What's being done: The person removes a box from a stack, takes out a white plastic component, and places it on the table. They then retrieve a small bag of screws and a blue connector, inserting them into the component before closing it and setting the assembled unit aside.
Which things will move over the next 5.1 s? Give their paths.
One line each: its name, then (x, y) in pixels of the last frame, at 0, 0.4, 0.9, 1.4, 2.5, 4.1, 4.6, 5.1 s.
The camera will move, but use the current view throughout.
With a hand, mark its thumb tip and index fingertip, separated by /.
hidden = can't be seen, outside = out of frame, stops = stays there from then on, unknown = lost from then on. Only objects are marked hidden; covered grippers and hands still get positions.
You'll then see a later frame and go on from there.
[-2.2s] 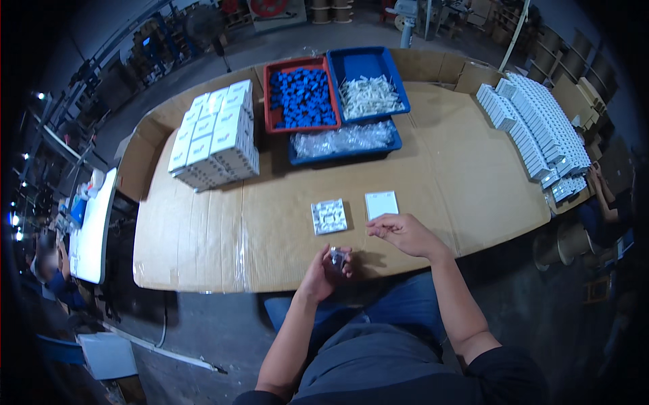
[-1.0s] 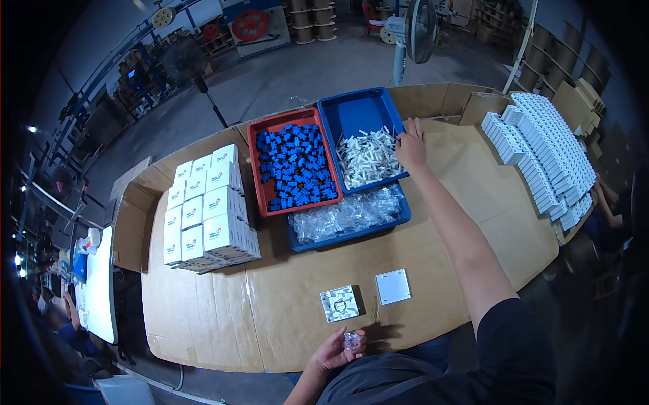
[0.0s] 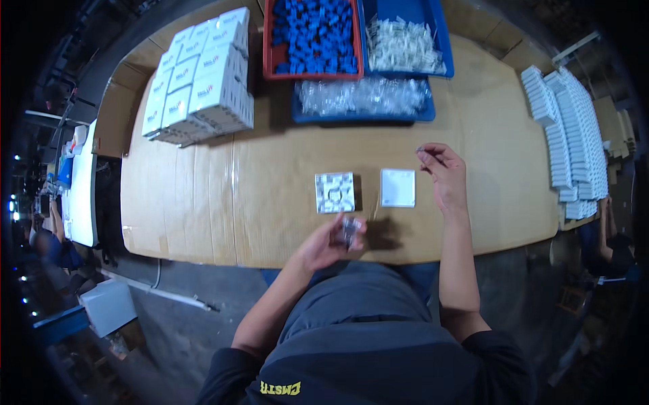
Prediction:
small clear zip bag: (349, 232) (362, 217) (359, 215) (363, 216) (348, 237) (357, 223) (373, 214) (369, 220)
small metal screw: (419, 152) (381, 195) (358, 206) hidden hidden hidden hidden hidden
white plastic wall anchor: hidden hidden hidden hidden hidden (416, 140) (380, 203) hidden
left hand: (335, 212)/(358, 223) (354, 196)/(375, 209) (348, 196)/(367, 209) (352, 196)/(369, 209) (340, 220)/(363, 231) (346, 207)/(370, 222) (366, 195)/(386, 206) (364, 204)/(379, 211)
right hand: (420, 153)/(420, 147) (389, 196)/(387, 189) (366, 206)/(359, 202) (360, 205)/(351, 202) (410, 96)/(410, 95) (423, 143)/(418, 135) (391, 202)/(389, 195) (379, 212)/(366, 213)

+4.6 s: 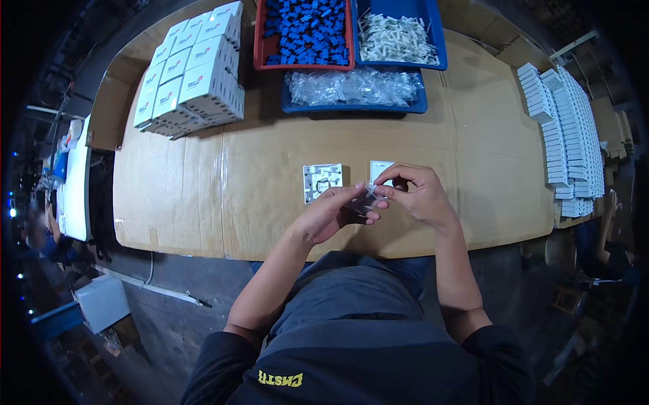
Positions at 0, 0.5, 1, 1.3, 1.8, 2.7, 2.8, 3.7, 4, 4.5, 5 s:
small clear zip bag: (363, 201) (359, 207) (357, 206) (355, 207) (354, 212) (349, 227) (349, 227) (343, 224) (340, 193) (345, 196) (340, 195)
small metal screw: hidden hidden hidden hidden hidden hidden hidden (419, 53) (370, 160) (353, 184) hidden
left hand: (356, 180)/(377, 194) (354, 191)/(370, 199) (355, 190)/(370, 200) (353, 190)/(369, 200) (345, 198)/(363, 208) (338, 212)/(359, 222) (338, 213)/(360, 222) (332, 207)/(355, 217) (325, 179)/(352, 183) (335, 177)/(356, 183) (332, 175)/(353, 184)
right hand: (382, 189)/(379, 182) (369, 199)/(355, 200) (368, 201)/(358, 202) (360, 200)/(354, 204) (367, 200)/(365, 198) (370, 19)/(366, 17) (369, 19)/(366, 18) (423, 57)/(414, 48) (374, 162)/(375, 158) (365, 179)/(360, 173) (353, 186)/(346, 182)

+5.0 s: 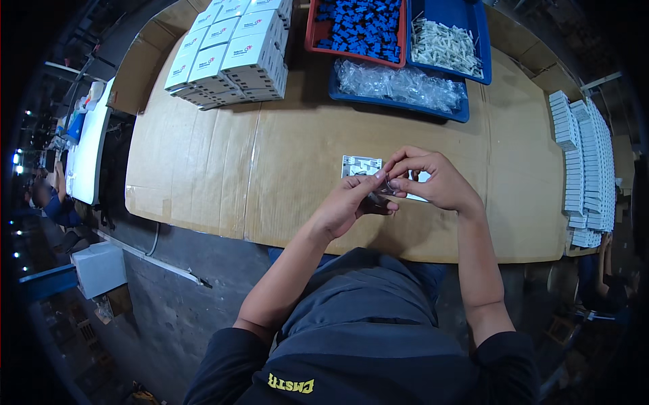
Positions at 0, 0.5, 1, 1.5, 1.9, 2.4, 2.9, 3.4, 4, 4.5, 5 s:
small clear zip bag: (381, 192) (380, 189) (381, 187) (384, 186) (383, 172) (379, 176) (380, 174) (374, 178) (380, 187) (381, 184) (370, 190)
left hand: (377, 171)/(394, 183) (372, 168)/(388, 180) (372, 171)/(390, 181) (379, 186)/(393, 172) (373, 172)/(378, 169) (374, 173)/(378, 169) (368, 164)/(379, 168) (365, 157)/(396, 170) (371, 161)/(394, 178) (373, 163)/(392, 181) (364, 171)/(387, 185)
right hand: (397, 185)/(390, 180) (390, 179)/(383, 186) (389, 186)/(384, 188) (392, 189)/(389, 181) (394, 173)/(395, 164) (388, 174)/(391, 166) (394, 172)/(390, 166) (388, 181)/(386, 178) (385, 181)/(379, 190) (386, 183)/(380, 188) (395, 163)/(385, 163)

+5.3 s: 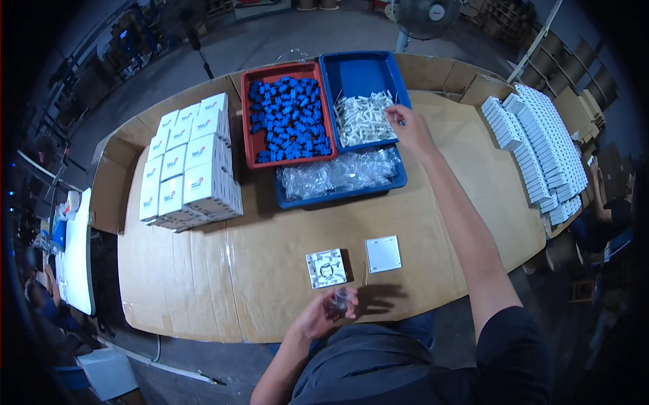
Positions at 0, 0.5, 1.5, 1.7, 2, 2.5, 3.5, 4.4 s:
small clear zip bag: (340, 302) (344, 302) (338, 268) (333, 266) (340, 271) (338, 276) (339, 275) (334, 270)
white plastic wall anchor: hidden hidden (387, 224) (372, 241) (348, 259) hidden hidden hidden
left hand: (330, 287)/(354, 293) (334, 290)/(353, 298) (321, 258)/(349, 256) (315, 255)/(341, 253) (326, 259)/(351, 259) (327, 260)/(349, 262) (328, 260)/(349, 263) (323, 252)/(345, 254)
right hand: (388, 120)/(385, 115) (390, 95)/(390, 91) (391, 224)/(383, 218) (371, 246)/(367, 244) (356, 258)/(355, 251) (348, 266)/(341, 263) (340, 271)/(340, 276) (341, 269)/(345, 268)

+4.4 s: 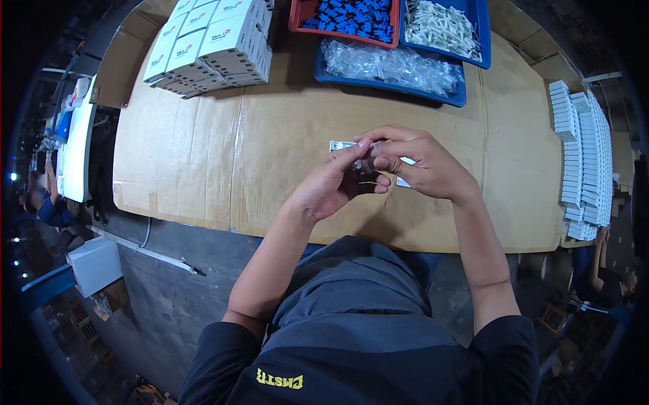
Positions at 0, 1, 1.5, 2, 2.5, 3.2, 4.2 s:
small clear zip bag: (365, 164) (384, 143) (373, 150) (370, 164) (374, 167) (367, 166) (364, 208)
left hand: (358, 138)/(381, 151) (363, 151)/(369, 141) (352, 141)/(366, 147) (364, 141)/(381, 158) (370, 143)/(386, 158) (366, 140)/(381, 160) (358, 191)/(379, 204)
right hand: (376, 164)/(379, 167) (400, 144)/(395, 135) (391, 153)/(386, 147) (385, 166)/(379, 160) (385, 162)/(377, 161) (380, 166)/(371, 165) (442, 10)/(440, 9)

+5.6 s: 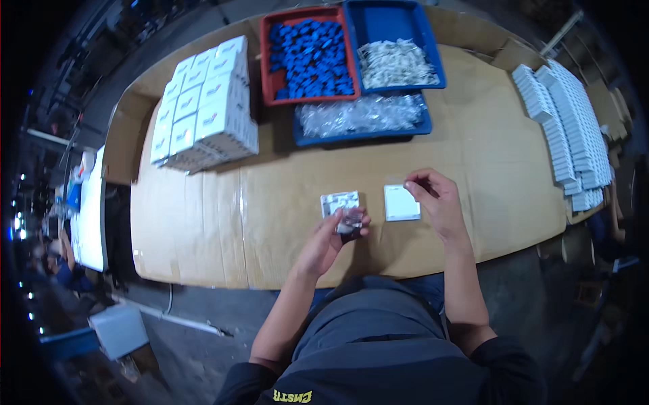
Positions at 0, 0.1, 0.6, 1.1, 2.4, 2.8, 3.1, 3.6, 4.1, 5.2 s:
small clear zip bag: (350, 221) (345, 220) (345, 235) (345, 233) (346, 219) (346, 218) (345, 219) (346, 223) stops
thin clear splice sleeve: (398, 183) (383, 197) (349, 227) hidden hidden hidden hidden hidden hidden hidden
left hand: (336, 210)/(360, 212) (330, 207)/(357, 209) (330, 221)/(355, 220) (333, 220)/(353, 222) (343, 221)/(348, 225) (333, 216)/(334, 211) (331, 216)/(332, 210) (332, 218)/(331, 212) (339, 223)/(337, 217) (346, 223)/(344, 218)
right hand: (406, 182)/(402, 178) (396, 197)/(391, 191) (362, 223)/(361, 219) (353, 227)/(351, 225) (350, 217)/(351, 197) (353, 213)/(350, 200) (354, 211)/(349, 205) (357, 215)/(352, 209) (360, 217)/(358, 214) (356, 218)/(352, 214)

